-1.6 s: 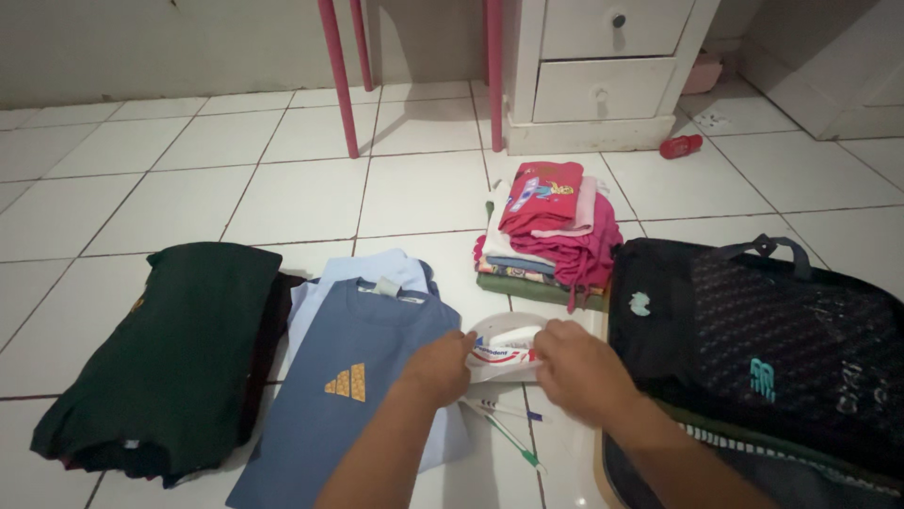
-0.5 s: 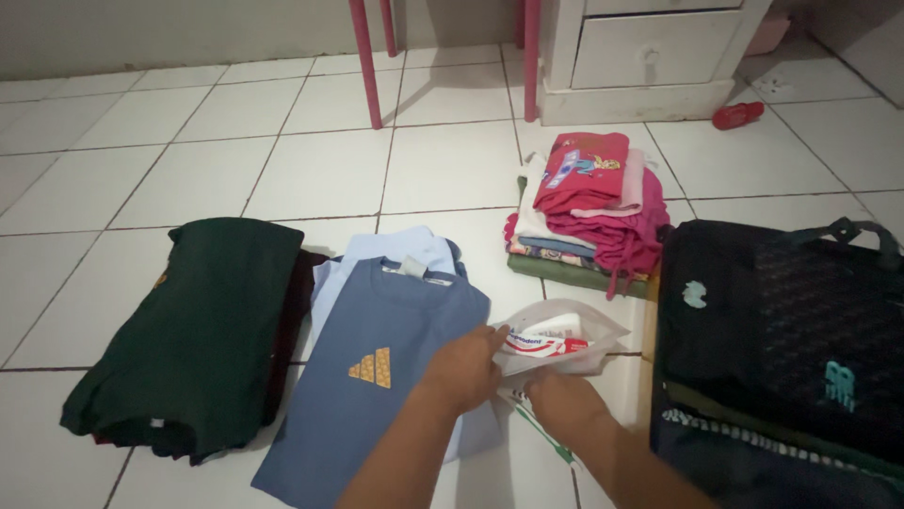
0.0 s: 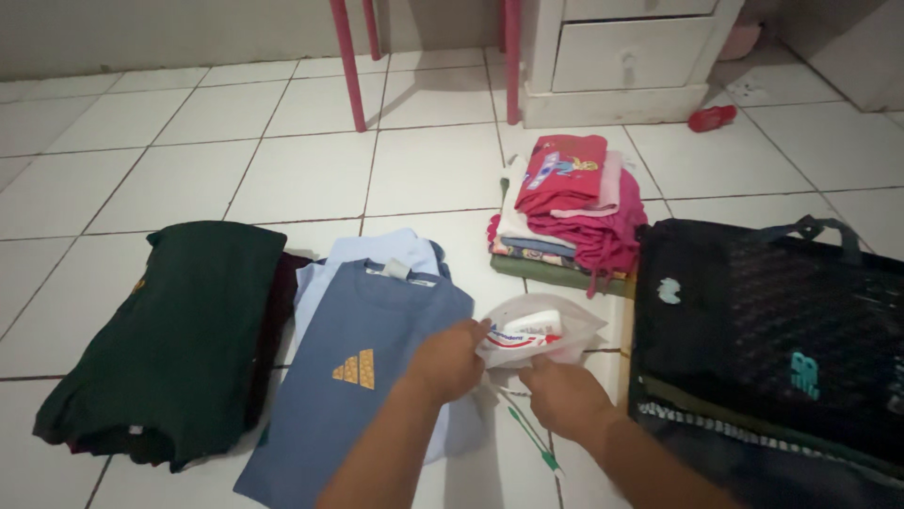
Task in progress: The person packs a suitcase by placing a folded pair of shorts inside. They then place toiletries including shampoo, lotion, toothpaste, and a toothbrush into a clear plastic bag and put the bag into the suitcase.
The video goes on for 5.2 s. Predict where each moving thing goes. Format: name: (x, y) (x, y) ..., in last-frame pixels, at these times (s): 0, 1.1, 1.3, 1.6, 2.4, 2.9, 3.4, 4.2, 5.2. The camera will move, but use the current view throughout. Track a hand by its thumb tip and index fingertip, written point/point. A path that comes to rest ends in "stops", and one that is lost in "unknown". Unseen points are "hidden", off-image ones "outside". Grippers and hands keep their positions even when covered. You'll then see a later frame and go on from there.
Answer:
clear plastic toiletry bag: (538, 332) (530, 334) (526, 334) (518, 340) (507, 342) (509, 343) (510, 343) stops
purple and white toothbrush: (511, 392) (530, 338) (533, 327) (533, 287) (512, 312) (508, 322) (507, 326) (510, 315) (509, 343)
left hand: (473, 359)/(488, 322) (469, 359)/(489, 321) (468, 361)/(486, 325) (468, 363)/(489, 320) (470, 356)/(482, 317) (472, 343)/(472, 318) (472, 335)/(473, 311) (472, 330)/(480, 305) (478, 343)/(475, 318)
right hand: (539, 396)/(531, 385) (581, 347)/(576, 340) (574, 336)/(569, 328) (545, 310)/(547, 297) (538, 325)/(538, 324) (562, 347)/(544, 336) (560, 347)/(544, 340) (559, 340)/(549, 331) (558, 358)/(545, 353)

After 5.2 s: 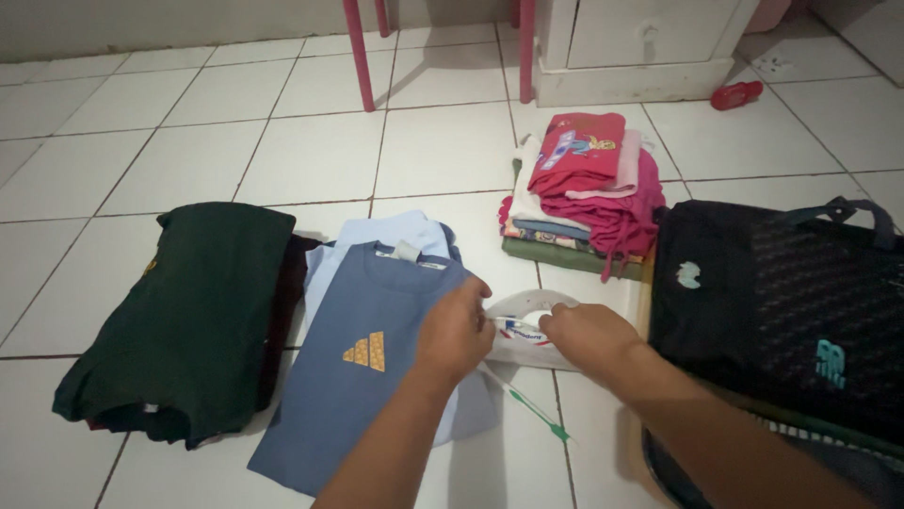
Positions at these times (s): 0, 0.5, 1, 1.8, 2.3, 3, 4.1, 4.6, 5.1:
clear plastic toiletry bag: (525, 329) (535, 325) (533, 328) (549, 325) (556, 328) (559, 328) (532, 325) (528, 329) (534, 334)
purple and white toothbrush: (520, 324) (530, 318) (526, 315) (568, 331) (566, 341) stops
green and white toothbrush: (527, 402) (527, 402) (527, 402) (527, 402) (522, 398) (527, 407) (544, 314) (544, 292) (528, 314)
left hand: (488, 324)/(485, 299) (502, 300)/(505, 303) (496, 311)/(495, 311) (492, 315)/(488, 298) (492, 329)/(487, 307) (515, 378)/(516, 370) (485, 310)/(476, 293) (497, 327)/(480, 309) (500, 346)/(483, 322)
right hand: (570, 339)/(556, 334) (574, 328)/(558, 317) (561, 329)/(544, 315) (563, 356)/(559, 350) (551, 402)/(536, 398) (554, 430)/(542, 428) (577, 336)/(574, 319) (544, 308)/(550, 299) (559, 348)/(550, 336)

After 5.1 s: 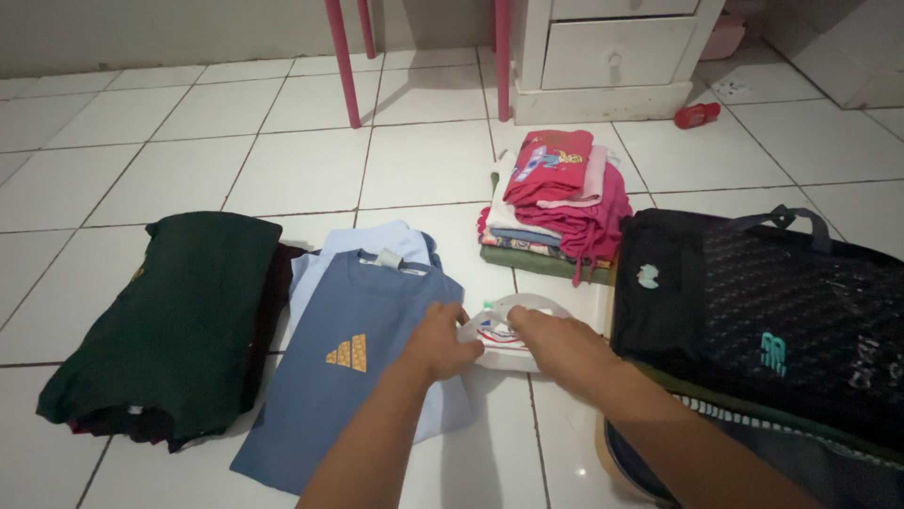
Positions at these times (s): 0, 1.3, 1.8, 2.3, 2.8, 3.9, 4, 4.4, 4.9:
clear plastic toiletry bag: (508, 335) (510, 332) (508, 336) (507, 339) (521, 337) stops
green and white toothbrush: (501, 315) (497, 323) (490, 325) (494, 334) hidden hidden hidden hidden hidden
left hand: (477, 348)/(462, 326) (462, 313)/(465, 299) (464, 320)/(465, 311) (470, 327)/(466, 314) (465, 330)/(464, 316) (466, 327)/(465, 321) (464, 323)/(464, 319) (453, 319)/(455, 315) (444, 318)/(447, 313)
right hand: (530, 347)/(522, 336) (538, 344)/(529, 338) (533, 352)/(512, 339) (537, 348)/(515, 339) (482, 340)/(487, 340) (491, 353)/(491, 353) (503, 355)/(487, 353) (577, 309)/(569, 305) (603, 346)/(597, 327)

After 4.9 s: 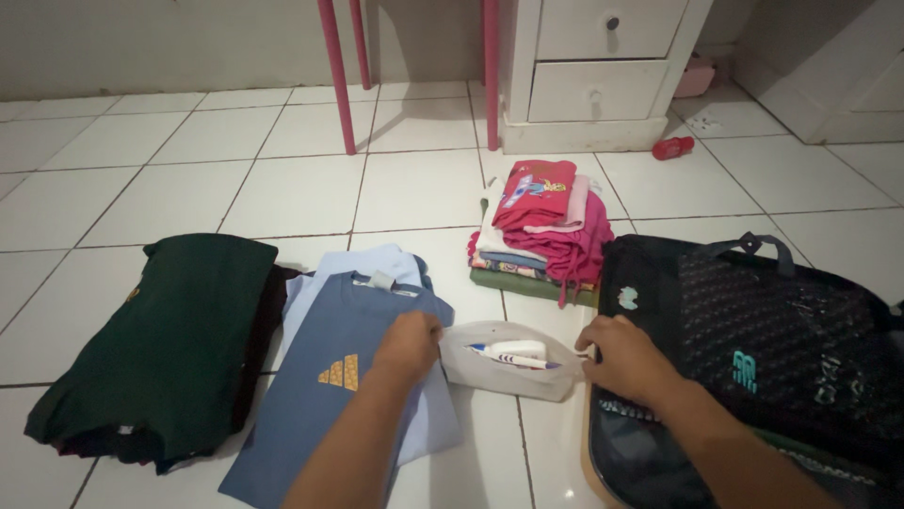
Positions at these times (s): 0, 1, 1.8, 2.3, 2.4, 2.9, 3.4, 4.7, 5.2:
left hand: (433, 339)/(437, 334) (452, 354)/(446, 322) (474, 344)/(477, 336) (466, 340)/(470, 340) (466, 340)/(470, 338) (465, 339)/(455, 343) (448, 347)/(444, 343) (443, 361)/(440, 348) (442, 359)/(442, 364)
right hand: (587, 366)/(581, 348) (580, 359)/(571, 336) (575, 344)/(573, 341) (578, 340)/(572, 337) (578, 341)/(573, 336) (570, 338)/(567, 340) (576, 347)/(570, 347) (557, 368)/(561, 348) (562, 368)/(562, 355)

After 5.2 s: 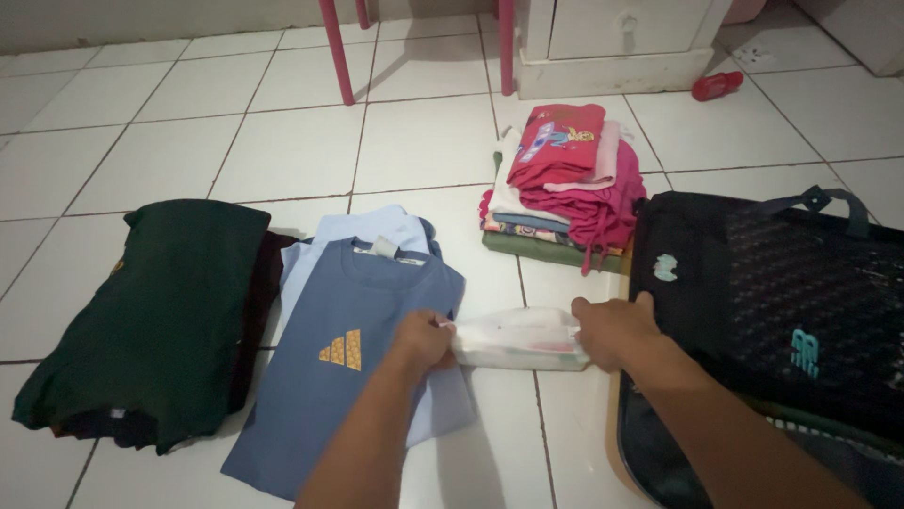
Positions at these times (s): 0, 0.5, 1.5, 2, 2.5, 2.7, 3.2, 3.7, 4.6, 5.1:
clear plastic toiletry bag: (518, 339) (518, 339) (543, 294) (566, 282) (597, 276) (608, 273) (674, 283) (739, 305) (781, 338) (816, 362)
left hand: (452, 326)/(453, 330) (450, 339)/(455, 330) (461, 275)/(467, 282) (474, 258)/(483, 265) (500, 242)/(500, 254) (508, 239)/(500, 249) (553, 240)/(545, 243) (618, 252)/(603, 259) (670, 276)/(657, 288) (698, 297)/(681, 302)
right hand: (583, 337)/(583, 322) (592, 335)/(574, 324) (625, 280)/(610, 271) (659, 267)/(641, 255) (706, 264)/(686, 249) (733, 271)/(707, 254) (825, 288)/(793, 265) outside/(873, 293) outside/(903, 334) outside

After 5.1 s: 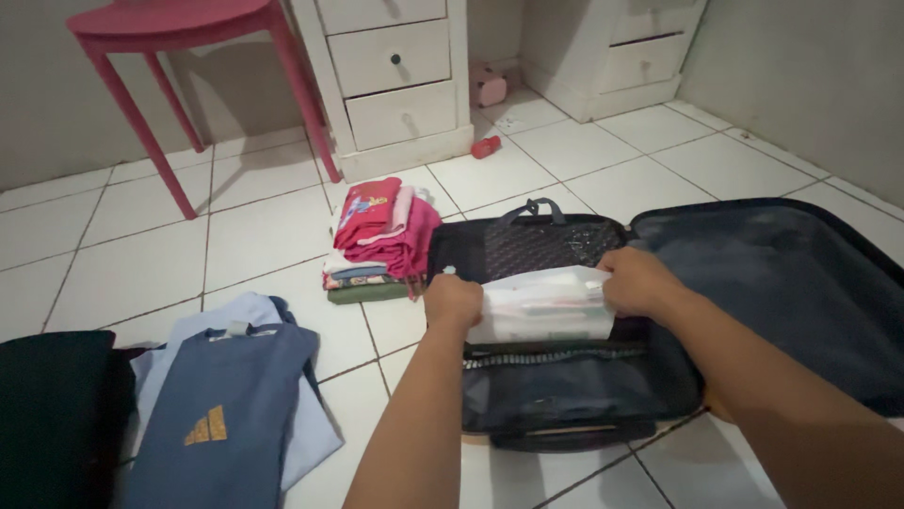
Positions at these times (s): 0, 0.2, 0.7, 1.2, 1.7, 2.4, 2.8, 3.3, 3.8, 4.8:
clear plastic toiletry bag: (542, 305) (551, 306) (548, 312) (522, 310) (431, 306) (355, 325) (367, 343) (360, 362) (359, 356) (356, 346)
left hand: (467, 287)/(465, 294) (472, 287)/(470, 294) (471, 299)/(472, 305) (448, 291)/(449, 303) (356, 284)/(348, 295) (271, 338)/(264, 328) (295, 359)/(296, 350) (304, 358)/(302, 360) (304, 346)/(301, 337) (307, 351)/(309, 350)
right hand: (616, 287)/(599, 281) (623, 292)/(607, 284) (612, 287)/(604, 285) (587, 288)/(577, 283) (493, 276)/(485, 271) (406, 291)/(404, 278) (424, 307)/(412, 308) (407, 350)/(399, 334) (397, 319)/(401, 319) (398, 325)/(396, 324)

